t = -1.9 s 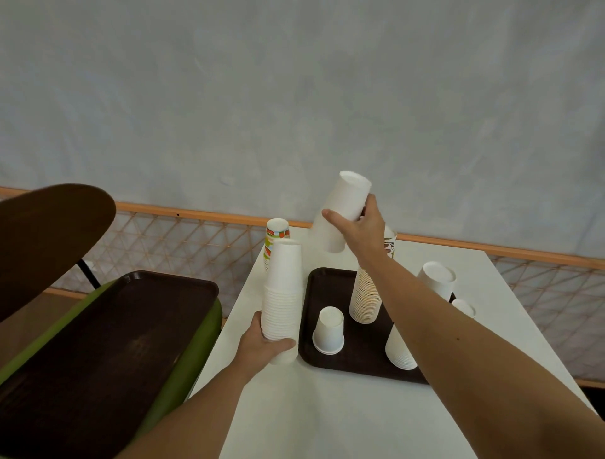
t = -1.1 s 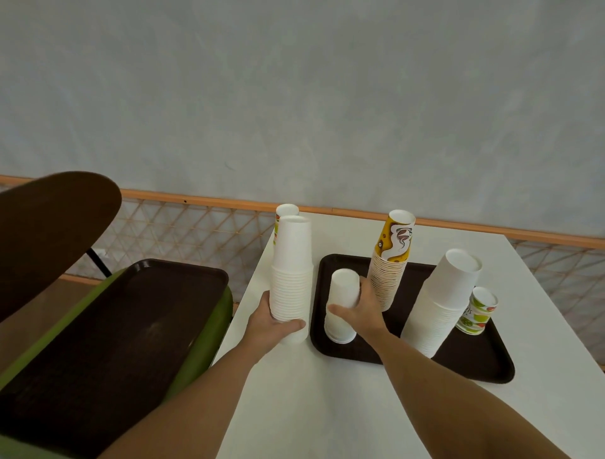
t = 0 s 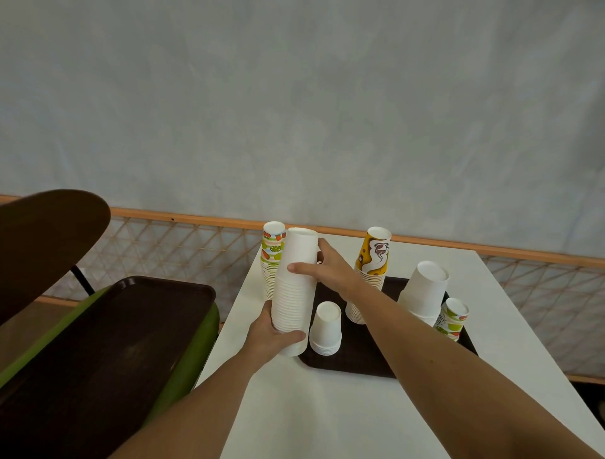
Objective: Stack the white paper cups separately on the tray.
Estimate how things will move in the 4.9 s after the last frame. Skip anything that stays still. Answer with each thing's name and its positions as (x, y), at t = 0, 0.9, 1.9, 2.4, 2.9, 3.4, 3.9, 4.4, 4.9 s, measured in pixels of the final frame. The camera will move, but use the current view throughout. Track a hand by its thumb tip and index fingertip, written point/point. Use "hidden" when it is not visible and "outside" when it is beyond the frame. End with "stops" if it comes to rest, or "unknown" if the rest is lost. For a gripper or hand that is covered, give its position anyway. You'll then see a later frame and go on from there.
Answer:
stack of white paper cups: (295, 292) (291, 307) (281, 297) (291, 295) (294, 296) (295, 319) (287, 303) (282, 298) (289, 296)
small bunch of white paper cups: (301, 252) (311, 228) (327, 304) (326, 322) (326, 322) (326, 322) (326, 322) hidden hidden
small bunch of white paper cups: hidden hidden hidden hidden (297, 261) (302, 256) (330, 218) (329, 287) (328, 315)
left hand: (306, 334)/(282, 300) (303, 342)/(281, 308) (291, 337)/(270, 307) (303, 333)/(280, 301) (307, 332)/(284, 300) (310, 335)/(286, 300) (301, 337)/(279, 305) (294, 332)/(275, 304) (302, 331)/(280, 299)
right hand: (287, 263)/(303, 239) (302, 232)/(320, 207) (315, 310)/(335, 283) (321, 260)/(329, 243) (285, 273)/(296, 249) (291, 261)/(302, 236) (317, 222)/(339, 202) (316, 295)/(338, 272) (321, 280)/(333, 259)

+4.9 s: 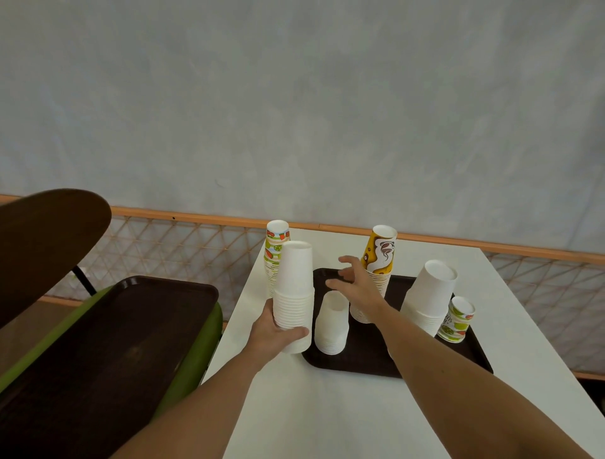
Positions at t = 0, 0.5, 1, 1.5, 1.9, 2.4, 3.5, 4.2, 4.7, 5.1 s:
stack of white paper cups: (294, 296) (305, 295) (307, 296) (302, 315) (299, 308) (296, 312) (301, 295) (303, 316) (295, 305) (292, 302)
small bunch of white paper cups: hidden (309, 264) (311, 264) (312, 248) (326, 229) (343, 250) (336, 309) (336, 309) (336, 309) hidden
small bunch of white paper cups: hidden hidden hidden hidden hidden hidden (303, 272) (311, 262) (339, 230) (339, 268)
left hand: (308, 331)/(285, 299) (319, 329)/(296, 296) (320, 329)/(296, 294) (318, 330)/(293, 295) (315, 333)/(292, 299) (308, 339)/(288, 308) (316, 317)/(293, 287) (318, 319)/(297, 288) (310, 325)/(288, 299) (306, 322)/(283, 297)
right hand: (327, 280)/(338, 258) (294, 276)/(305, 251) (298, 274)/(307, 248) (301, 250)/(311, 226) (319, 229)/(330, 210) (332, 251)/(352, 233) (293, 280)/(308, 252) (300, 265)/(312, 242) (328, 233)/(345, 216) (327, 273)/(348, 252)

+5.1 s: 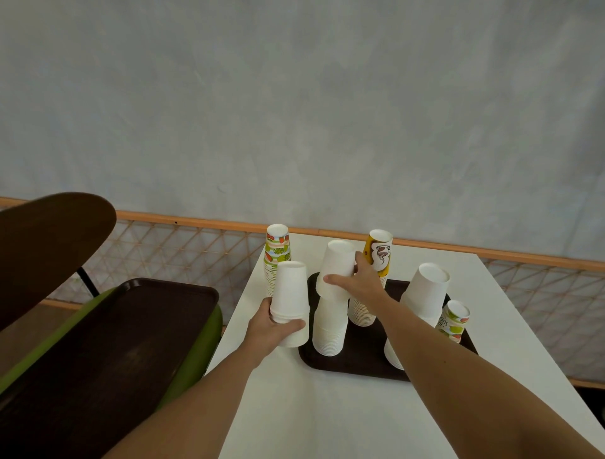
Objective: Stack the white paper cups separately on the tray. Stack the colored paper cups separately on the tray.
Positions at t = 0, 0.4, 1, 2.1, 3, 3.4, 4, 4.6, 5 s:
stack of white paper cups: (290, 303) (292, 297) (306, 276) (303, 291) (293, 283) (312, 249) (338, 247) (337, 277) (337, 277)
small bunch of white paper cups: (336, 270) (335, 301) (335, 301) (335, 301) hidden hidden hidden hidden hidden
small bunch of white paper cups: hidden hidden (306, 258) (328, 228) (336, 287) (336, 287) hidden hidden hidden
left hand: (304, 322)/(282, 299) (305, 315)/(284, 293) (320, 289)/(298, 266) (318, 310)/(296, 284) (307, 302)/(288, 284) (326, 267)/(308, 248) (351, 273)/(330, 242) (319, 257)/(312, 248) (261, 252)/(267, 257)
right hand: (324, 274)/(345, 255) (320, 275)/(338, 256) (293, 269)/(306, 248) (320, 228)/(336, 215) (323, 270)/(344, 247) (315, 240)/(323, 226) (331, 262)/(343, 234) (329, 232)/(339, 218) (275, 240)/(288, 222)

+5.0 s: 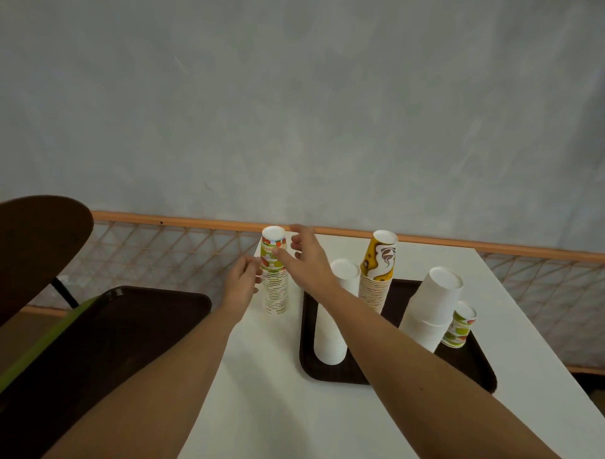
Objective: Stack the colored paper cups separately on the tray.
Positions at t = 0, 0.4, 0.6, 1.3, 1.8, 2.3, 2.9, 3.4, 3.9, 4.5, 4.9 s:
stack of fruit-print paper cups: (274, 270) (274, 270) (274, 270) (261, 264) (254, 278) (251, 297) (374, 441) outside (585, 416) (581, 370) (584, 380)
small bunch of fruit-print paper cups: hidden hidden hidden hidden hidden hidden hidden hidden hidden (575, 312) (579, 296)
left hand: (257, 259)/(264, 264) (245, 275)/(249, 279) (255, 279)/(253, 278) (282, 293)/(272, 281) (276, 308)/(267, 294) (275, 329)/(264, 309) (376, 437)/(348, 392) outside/(484, 415) (533, 418)/(493, 375) (534, 390)/(487, 348) (538, 377)/(487, 341)
right hand: (274, 247)/(287, 226) (271, 277)/(288, 266) (278, 286)/(292, 279) (281, 284)/(273, 283) (276, 295)/(272, 294) (274, 311)/(268, 310) (371, 412)/(355, 403) (537, 434)/(496, 415) (541, 358)/(522, 341) (516, 316)/(509, 291) (512, 294)/(499, 271)

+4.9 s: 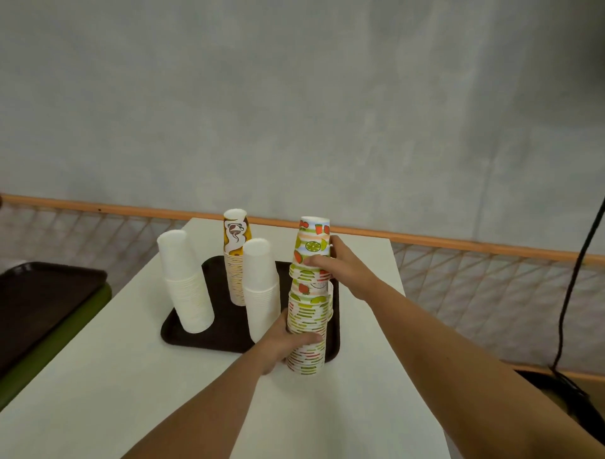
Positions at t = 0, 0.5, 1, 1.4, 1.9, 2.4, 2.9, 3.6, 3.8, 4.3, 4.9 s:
stack of fruit-print paper cups: (308, 326) (303, 311) (298, 306) (298, 304) (308, 303) (310, 331) (305, 315) (298, 305) (297, 304) (302, 299) (312, 297)
small bunch of fruit-print paper cups: (311, 253) (348, 224) (331, 271) (333, 299) (333, 299) (333, 299) (333, 299) hidden hidden hidden hidden
small bunch of fruit-print paper cups: hidden hidden hidden hidden (336, 265) (340, 267) (358, 227) (347, 254) (343, 259) (351, 288) (351, 288)
left hand: (325, 336)/(308, 309) (322, 334)/(302, 311) (314, 331)/(299, 307) (315, 327)/(297, 305) (325, 324)/(307, 302) (325, 328)/(304, 306) (320, 328)/(301, 307) (314, 320)/(296, 299) (313, 319)/(294, 298) (317, 314)/(297, 294) (326, 312)/(308, 293)
right hand: (303, 260)/(312, 243) (330, 231)/(338, 221) (317, 283)/(328, 263) (319, 272)/(328, 255) (300, 290)/(296, 270) (299, 282)/(296, 260) (310, 242)/(314, 225) (316, 277)/(328, 256) (313, 281)/(325, 260) (326, 258)/(328, 245) (305, 285)/(302, 268)

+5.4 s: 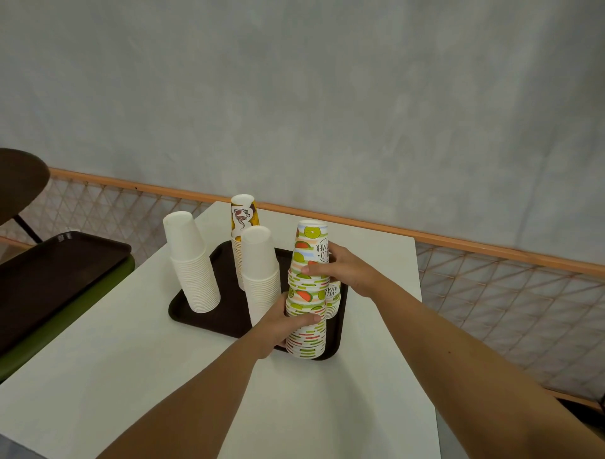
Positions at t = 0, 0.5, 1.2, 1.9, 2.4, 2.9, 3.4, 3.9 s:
stack of fruit-print paper cups: (306, 319) (301, 301) (301, 295) (314, 291) (314, 308) (309, 300) (302, 297) (304, 293)
small bunch of fruit-print paper cups: (310, 255) (341, 218) (337, 281) (337, 281) (337, 281) (337, 281) hidden hidden
small bunch of fruit-print paper cups: hidden hidden hidden (314, 263) (316, 261) (334, 212) (335, 241) (331, 271)
left hand: (320, 315)/(304, 294) (314, 311)/(299, 293) (312, 304)/(297, 285) (327, 301)/(310, 283) (328, 301)/(313, 281) (323, 305)/(308, 290) (314, 302)/(301, 287) (315, 296)/(302, 283)
right hand: (300, 268)/(301, 249) (324, 233)/(337, 218) (322, 263)/(337, 244) (302, 276)/(306, 257) (305, 270)/(309, 249) (323, 220)/(332, 202) (322, 247)/(337, 230) (327, 239)/(333, 218)

